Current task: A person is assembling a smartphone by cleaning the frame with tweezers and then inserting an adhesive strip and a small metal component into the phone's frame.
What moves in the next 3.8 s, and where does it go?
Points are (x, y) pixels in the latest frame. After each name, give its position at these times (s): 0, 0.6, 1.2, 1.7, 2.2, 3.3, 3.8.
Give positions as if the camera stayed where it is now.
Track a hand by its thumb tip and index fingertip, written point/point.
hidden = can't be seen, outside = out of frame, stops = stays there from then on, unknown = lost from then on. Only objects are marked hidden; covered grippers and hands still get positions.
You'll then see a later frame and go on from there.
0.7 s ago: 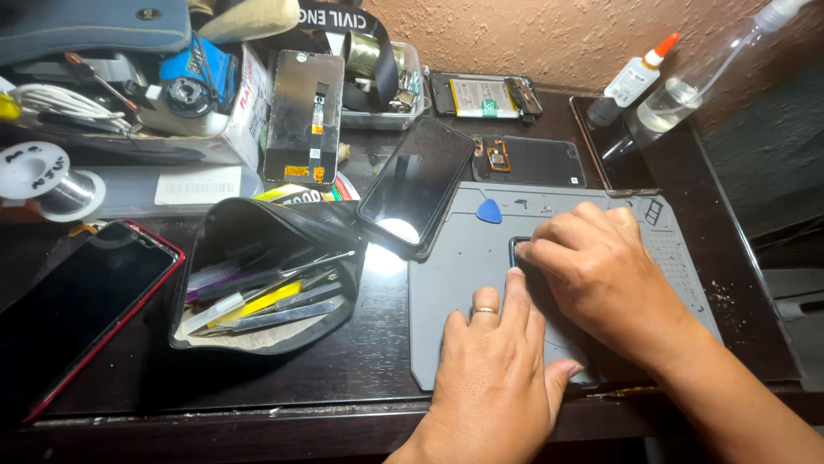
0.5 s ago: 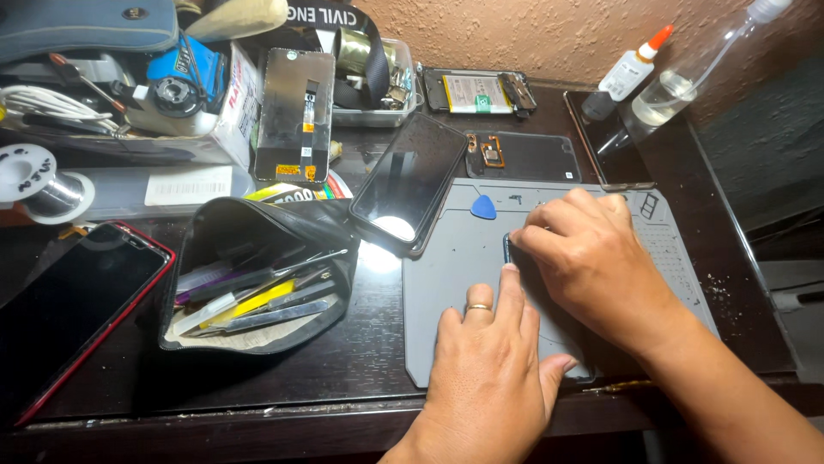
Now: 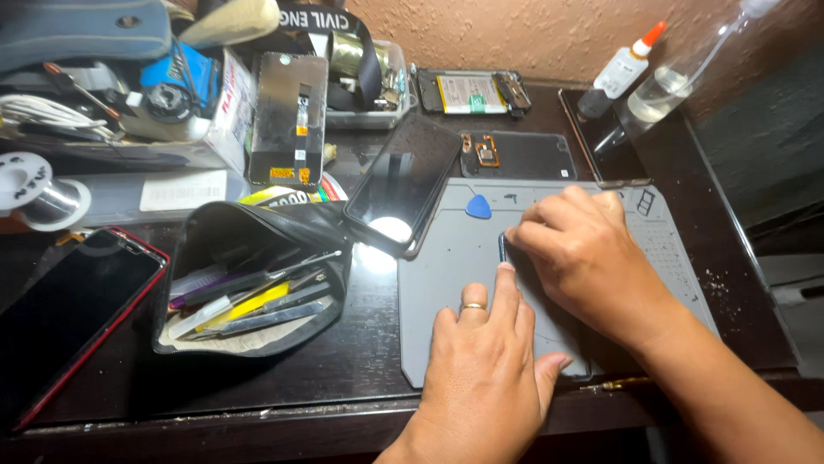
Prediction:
small metal tweezers: (506, 235) (509, 238) (510, 243) (513, 235) hidden hidden (540, 237)
right hand: (526, 250)/(518, 253) (529, 252)/(523, 260) (532, 253)/(523, 260) (526, 249)/(520, 249) (525, 239)/(524, 248) (526, 253)/(524, 258) (549, 241)/(548, 240)

